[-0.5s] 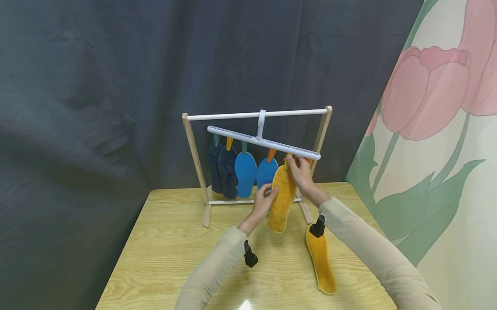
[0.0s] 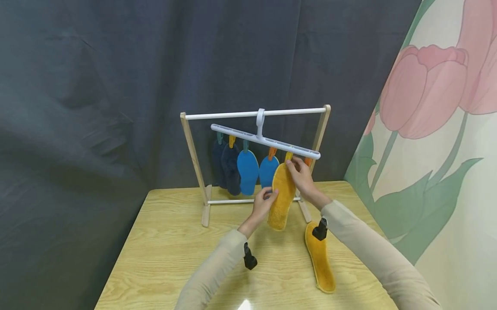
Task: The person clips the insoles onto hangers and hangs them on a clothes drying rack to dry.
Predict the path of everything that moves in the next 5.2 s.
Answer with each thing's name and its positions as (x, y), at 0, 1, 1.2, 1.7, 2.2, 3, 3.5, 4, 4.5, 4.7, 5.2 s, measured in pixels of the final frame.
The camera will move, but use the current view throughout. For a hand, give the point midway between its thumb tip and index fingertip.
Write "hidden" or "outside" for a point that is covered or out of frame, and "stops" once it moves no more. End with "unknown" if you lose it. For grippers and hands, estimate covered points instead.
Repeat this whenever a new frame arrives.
yellow fleece insole: (283, 195) (286, 195) (286, 196) (288, 196) (290, 189) (287, 189) (286, 188) (286, 187) stops
left hand: (282, 189) (283, 202) (282, 204) (283, 211) (282, 216) (284, 219) (288, 222) (292, 222) (295, 226) (297, 229) (310, 235)
right hand: (294, 158) (296, 167) (296, 169) (298, 171) (301, 166) (307, 156) (309, 157) (309, 158) (309, 163) stops

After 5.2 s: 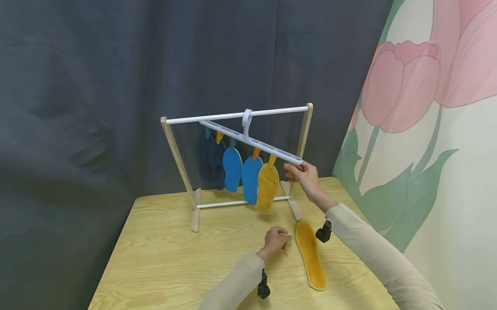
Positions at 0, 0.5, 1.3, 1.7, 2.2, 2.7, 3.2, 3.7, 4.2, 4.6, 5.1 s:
yellow fleece insole: (311, 254) (311, 254) (307, 254) (303, 254) (295, 254) (291, 253) (282, 247) (281, 245) (276, 242) (278, 236) (278, 228)
left hand: (295, 235) (303, 241) (301, 247) (299, 245) (294, 243) (293, 242) (287, 233) (284, 230) (281, 225) (283, 221) (282, 212)

